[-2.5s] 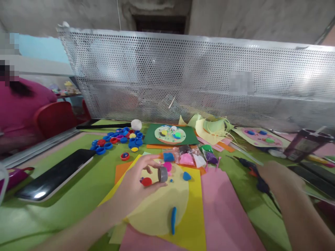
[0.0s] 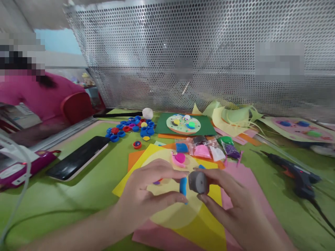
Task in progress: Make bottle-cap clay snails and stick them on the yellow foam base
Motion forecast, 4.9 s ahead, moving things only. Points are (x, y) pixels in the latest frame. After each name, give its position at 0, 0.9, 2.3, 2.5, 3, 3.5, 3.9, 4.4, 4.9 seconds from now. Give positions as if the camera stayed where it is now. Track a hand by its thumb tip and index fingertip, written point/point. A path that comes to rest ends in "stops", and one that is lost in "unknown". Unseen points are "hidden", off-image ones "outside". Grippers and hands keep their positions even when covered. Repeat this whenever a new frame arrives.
gray bottle-cap snail shell: (198, 182) (198, 192) (197, 198) (195, 202) (196, 205) (195, 208) (195, 208) (204, 199) (204, 191)
blue clay snail body strip: (183, 188) (185, 193) (184, 200) (182, 205) (182, 205) (180, 210) (180, 209) (189, 197) (191, 186)
left hand: (187, 201)/(190, 178) (192, 211)/(192, 178) (183, 214)/(175, 149) (187, 236)/(176, 153) (186, 225)/(179, 150) (187, 239)/(178, 150) (186, 242)/(179, 152) (192, 237)/(186, 156) (194, 210)/(182, 157)
right hand: (201, 192)/(198, 176) (201, 203)/(198, 185) (197, 207)/(200, 196) (194, 211)/(200, 200) (198, 215)/(196, 194) (197, 224)/(197, 203) (197, 223)/(196, 200) (205, 212)/(207, 192) (206, 200)/(210, 191)

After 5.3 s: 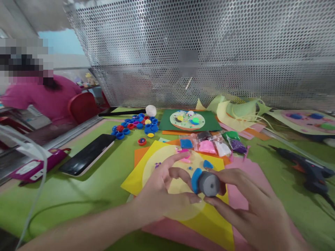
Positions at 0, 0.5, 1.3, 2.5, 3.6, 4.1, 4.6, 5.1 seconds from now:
gray bottle-cap snail shell: (209, 184) (207, 186) (198, 185) (198, 186) stops
blue clay snail body strip: (195, 180) (194, 183) (187, 187) (187, 186) (188, 186) (187, 186) (185, 186) (185, 190)
left hand: (200, 202)/(188, 154) (202, 207)/(191, 158) (183, 176)/(181, 187) (188, 182)/(181, 187) (187, 181)/(181, 189) (185, 178)/(179, 187) (178, 175)/(187, 164) (179, 181)/(190, 171)
right hand: (213, 193)/(216, 182) (208, 193)/(212, 184) (203, 194)/(199, 177) (202, 193)/(199, 181) (201, 195)/(200, 180) (202, 194)/(200, 181) (202, 194)/(203, 185) (201, 195)/(202, 187)

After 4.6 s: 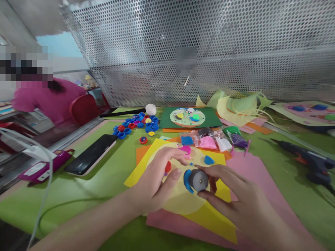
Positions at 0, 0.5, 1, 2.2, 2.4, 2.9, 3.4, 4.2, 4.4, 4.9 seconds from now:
gray bottle-cap snail shell: (199, 181) (199, 182) (199, 181) (201, 176) (202, 176) (204, 175) (204, 176) (205, 177) (206, 177) (209, 176)
blue clay snail body strip: (186, 181) (186, 184) (186, 183) (190, 173) (190, 173) (191, 174) (191, 173) (191, 175) stops
left hand: (178, 170)/(187, 159) (180, 176)/(190, 166) (179, 176)/(188, 161) (187, 177)/(179, 189) (185, 177)/(180, 190) (184, 179)/(179, 190) (187, 181)/(183, 192) (192, 179)/(181, 195) (194, 183)/(179, 195) (200, 188)/(189, 200)
right hand: (203, 188)/(203, 179) (201, 188)/(202, 180) (201, 188)/(204, 183) (204, 181)/(205, 176) (206, 179)/(205, 174) (207, 182)/(206, 174) (207, 180)/(207, 174) (207, 184)/(207, 175) stops

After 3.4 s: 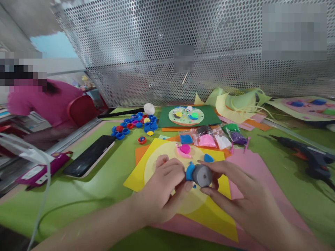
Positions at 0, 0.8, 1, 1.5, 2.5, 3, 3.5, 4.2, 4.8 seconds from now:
gray bottle-cap snail shell: (203, 176) (203, 177) (204, 177) (206, 176) (201, 179) (201, 178) (198, 183) (207, 185) (213, 189)
blue clay snail body strip: (189, 173) (189, 174) (190, 176) (192, 175) (189, 177) (189, 178) (186, 185) (202, 193) (208, 196)
tiny blue clay bit: (191, 163) (191, 163) (191, 163) (191, 163) (191, 163) (191, 163) (191, 163) (191, 163) (208, 163)
left hand: (186, 181)/(182, 192) (191, 179)/(180, 195) (193, 183)/(178, 195) (199, 188)/(189, 200) (187, 176)/(175, 187) (186, 176)/(175, 188) (184, 179)/(171, 189) (186, 165)/(190, 149) (195, 168)/(200, 151)
right hand: (206, 179)/(205, 173) (206, 184)/(206, 174) (206, 182)/(206, 175) (207, 182)/(208, 174) (204, 185)/(200, 171) (204, 185)/(201, 172) (201, 191)/(197, 176) (217, 186)/(213, 190) (209, 173)/(205, 168)

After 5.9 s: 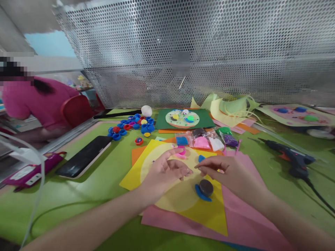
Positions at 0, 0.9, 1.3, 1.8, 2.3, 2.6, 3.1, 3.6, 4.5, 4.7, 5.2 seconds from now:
gray bottle-cap snail shell: (206, 188) (206, 188) (206, 188) (206, 187) (205, 170) (204, 171) (202, 174) (201, 177) stops
blue clay snail body strip: (201, 195) (201, 195) (201, 195) (200, 195) (198, 175) (195, 175) (193, 179) (191, 181) (187, 181) stops
tiny blue clay bit: (197, 167) (195, 169) (201, 174) (199, 175) hidden hidden hidden hidden hidden hidden hidden
left hand: (192, 168)/(185, 152) (192, 175)/(194, 175) (196, 184)/(190, 184) (193, 182)/(190, 180) (185, 168)/(187, 168) (184, 164)/(184, 168) (182, 163)/(181, 168) (183, 163)/(188, 166) (186, 172)/(192, 170) (186, 172)/(194, 167) (183, 170)/(183, 151)
right hand: (201, 168)/(197, 171) (205, 171)/(195, 173) (205, 168)/(199, 173) (211, 193)/(209, 186) (210, 176)/(205, 165) (209, 179)/(208, 166) (207, 182)/(203, 170) (205, 185)/(200, 170) (203, 184)/(200, 175) stops

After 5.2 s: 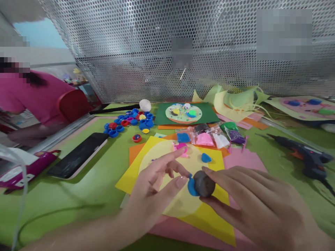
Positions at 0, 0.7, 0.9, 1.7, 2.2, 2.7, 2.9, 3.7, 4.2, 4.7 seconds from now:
gray bottle-cap snail shell: (204, 184) (204, 185) (204, 184) (206, 180) (205, 190) stops
blue clay snail body strip: (192, 188) (192, 189) (191, 188) (194, 184) (199, 199) stops
left hand: (186, 175)/(186, 151) (190, 180)/(186, 152) (187, 175)/(184, 149) (172, 182)/(188, 156) (173, 160)/(180, 153) (178, 166)/(189, 160) (189, 176)/(192, 162) (195, 185)/(205, 170) (189, 186)/(202, 165) (184, 166)/(185, 149)
right hand: (211, 192)/(207, 179) (210, 192)/(206, 179) (212, 192)/(208, 180) (212, 190)/(209, 177) (215, 195)/(212, 192) (212, 173)/(210, 180) (207, 172)/(204, 178) (195, 185)/(197, 187) (201, 180)/(201, 185) (208, 163)/(204, 162)

